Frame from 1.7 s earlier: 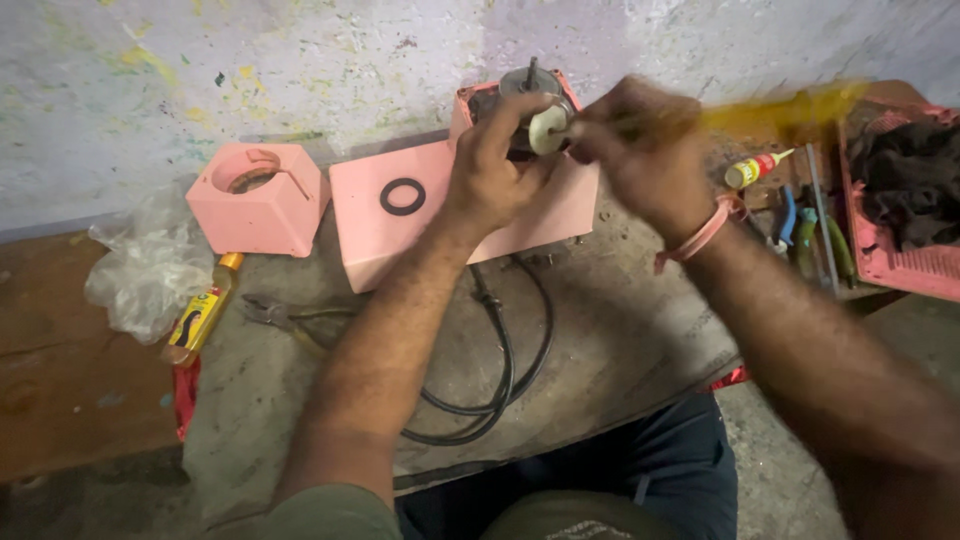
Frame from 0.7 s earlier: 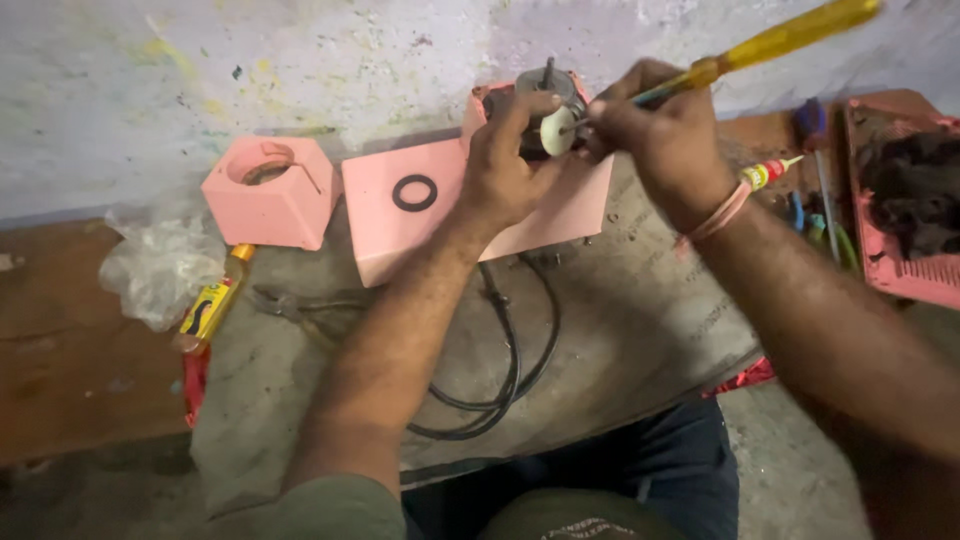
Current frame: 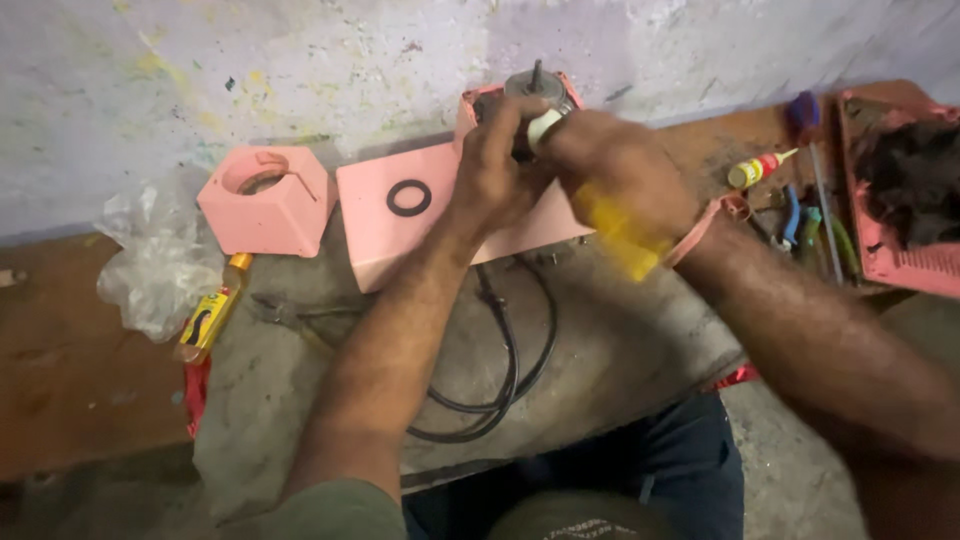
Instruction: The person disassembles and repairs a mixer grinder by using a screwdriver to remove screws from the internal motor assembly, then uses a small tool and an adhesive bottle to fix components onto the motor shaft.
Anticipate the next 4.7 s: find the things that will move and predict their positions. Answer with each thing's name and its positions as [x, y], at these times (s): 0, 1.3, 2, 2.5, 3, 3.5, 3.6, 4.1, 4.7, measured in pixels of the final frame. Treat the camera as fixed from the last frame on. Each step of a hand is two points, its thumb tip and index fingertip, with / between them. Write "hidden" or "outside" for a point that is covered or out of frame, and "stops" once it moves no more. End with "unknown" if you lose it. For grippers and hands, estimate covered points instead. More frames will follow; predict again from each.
yellow-handled screwdriver: [603, 214] [626, 190] [743, 204] [711, 161] [688, 175] [695, 171] [712, 148] [709, 127] [666, 235]
white plastic coupler: [545, 127] [554, 155] [535, 121] [535, 126] [536, 127] [546, 128] [549, 130] [546, 129] [567, 147]
left hand: [561, 148]/[540, 106] [575, 173]/[560, 118] [545, 147]/[540, 81] [545, 147]/[547, 92] [549, 142]/[551, 88] [552, 146]/[558, 94] [554, 144]/[559, 96] [551, 147]/[561, 98] [576, 177]/[588, 113]
right hand: [570, 148]/[568, 142] [652, 234]/[660, 229] [654, 161]/[641, 153] [608, 142]/[602, 140] [584, 146]/[584, 139] [595, 148]/[592, 142] [601, 140]/[600, 140] [599, 137]/[593, 138] [654, 188]/[649, 174]

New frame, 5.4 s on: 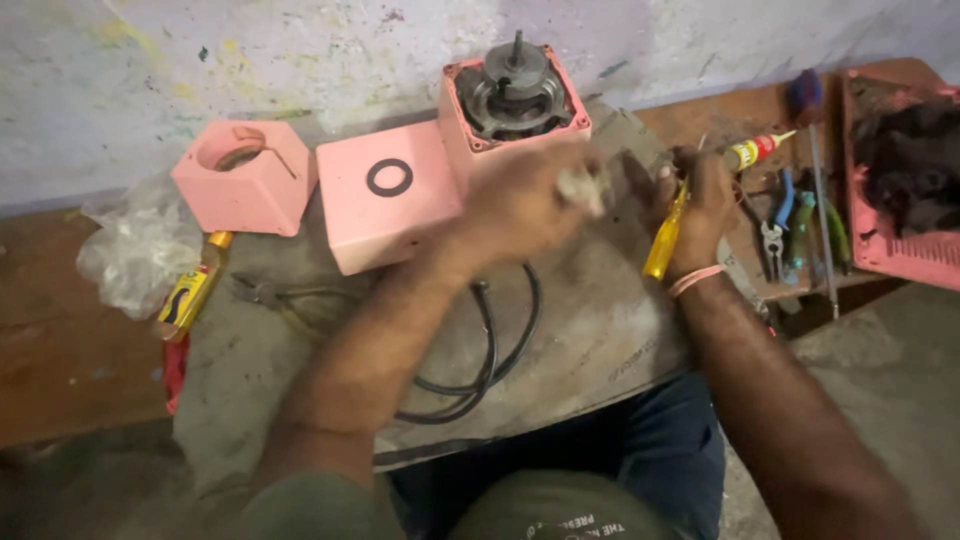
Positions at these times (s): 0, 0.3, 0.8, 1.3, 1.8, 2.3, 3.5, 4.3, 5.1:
yellow-handled screwdriver: [675, 213] [689, 209] [686, 209] [685, 218] [683, 213] [667, 210] [626, 212] stops
white plastic coupler: [581, 189] [612, 267] [606, 250] stops
black rubber ring: [389, 177] [389, 177] [401, 169] [493, 6] [532, 48] [522, 45] [526, 45] [477, 19] [473, 19]
small glue bottle with red and yellow label: [753, 152] [753, 152] [753, 152] [753, 152] [753, 152] [753, 152] [766, 145] outside outside
left hand: [576, 205]/[584, 168] [604, 274]/[623, 246] [420, 175]/[409, 155] [503, 14]/outside [552, 74]/outside [549, 60]/[511, 31] [539, 63]/[513, 10] [500, 32]/outside [496, 35]/[461, 3]
right hand: [666, 170]/[675, 158] [672, 162]/[685, 158] [670, 166]/[679, 161] [653, 166]/[671, 162] [654, 170]/[668, 159] [647, 172]/[656, 158] [766, 158]/[762, 122] outside outside

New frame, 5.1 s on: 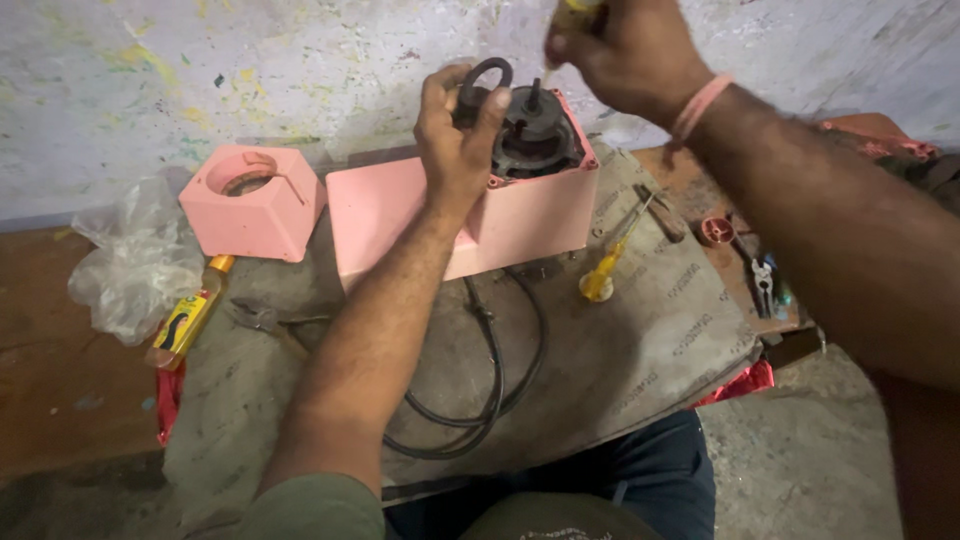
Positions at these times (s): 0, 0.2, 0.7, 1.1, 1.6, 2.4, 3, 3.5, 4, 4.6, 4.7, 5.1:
small glue bottle with red and yellow label: [571, 18] [566, 15] [552, 39] [548, 30] [546, 19] [563, 16] [566, 48] [566, 50] [602, 29] [591, 25] [600, 24] [561, 75]
right hand: [553, 35]/[553, 41] [547, 38]/[548, 42] [540, 52]/[543, 12] [531, 48]/[536, 18] [525, 41]/[531, 36] [551, 61]/[553, 52] [547, 70]/[556, 22] [550, 70]/[557, 31] [582, 37]/[590, 16] [572, 39]/[571, 43] [574, 36]/[572, 37] [555, 92]/[552, 52]

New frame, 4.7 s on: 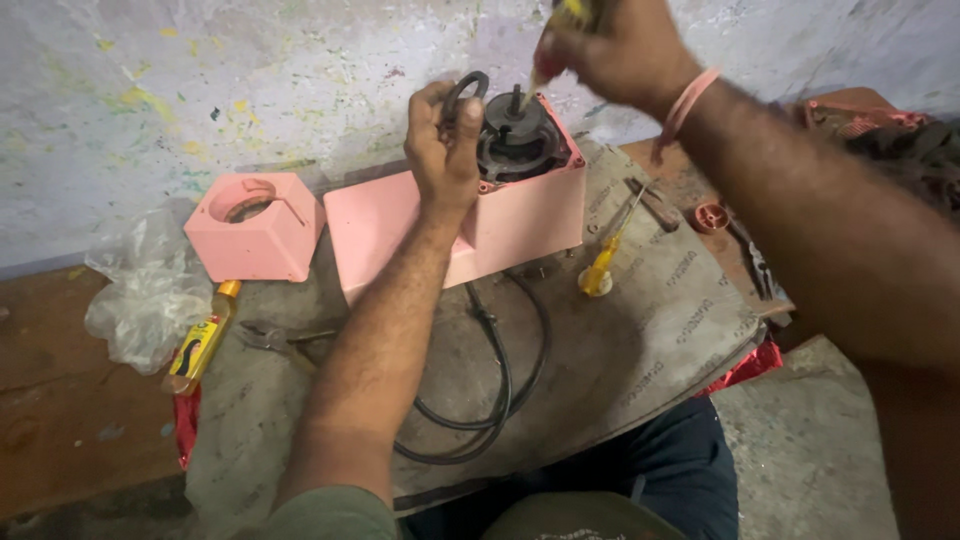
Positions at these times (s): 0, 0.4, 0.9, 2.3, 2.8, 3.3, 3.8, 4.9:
black rubber ring: [466, 94] [465, 94] [468, 94] [454, 87] [448, 86] [449, 83] [452, 84] [460, 85]
small glue bottle with red and yellow label: [562, 30] [526, 82] [541, 81] hidden [682, 194] stops
left hand: [473, 105]/[454, 86] [473, 105]/[455, 87] [473, 106]/[453, 86] [452, 103]/[453, 82] [443, 101]/[443, 80] [446, 99]/[446, 78] [448, 99]/[448, 79] [454, 100]/[452, 79]
right hand: [543, 42]/[541, 43] [528, 98]/[521, 60] [521, 97]/[537, 54] [558, 97]/[585, 96] [508, 97]/[527, 90] [507, 102]/[539, 89] [506, 102]/[527, 85] [527, 100]/[526, 85]

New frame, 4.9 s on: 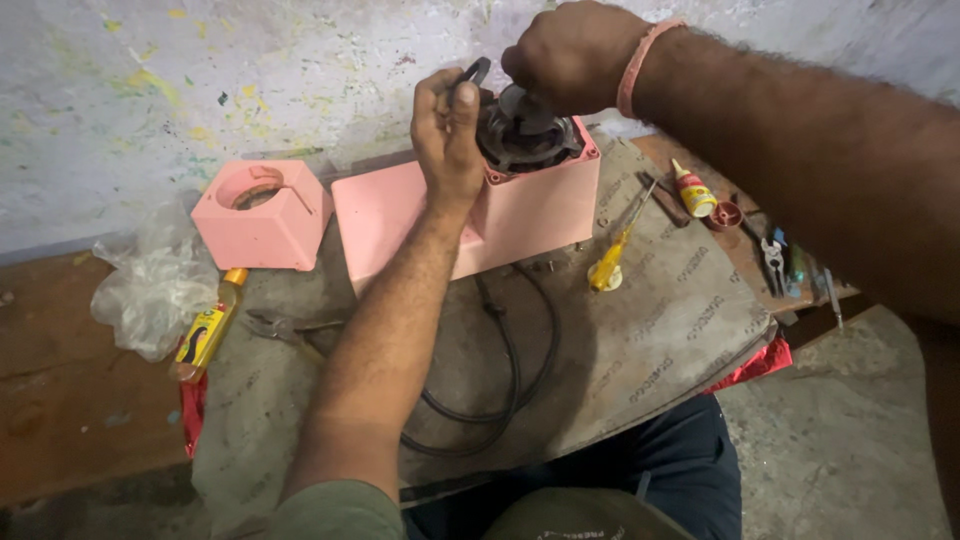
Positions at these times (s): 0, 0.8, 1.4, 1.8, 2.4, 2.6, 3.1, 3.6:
black rubber ring: [470, 78] [521, 105] stops
left hand: [464, 93]/[462, 72] [533, 124]/[507, 83] [513, 113]/[508, 91] [502, 109]/[502, 88] [504, 108]/[497, 89] [504, 108]/[499, 88] [507, 108]/[505, 89] [507, 103]/[506, 80]
right hand: [537, 94]/[536, 79] [604, 143]/[605, 147] [553, 104]/[546, 90] [550, 104]/[546, 92] [543, 100]/[533, 91] [546, 104]/[539, 96] [548, 101]/[547, 88] [543, 93]/[538, 78]

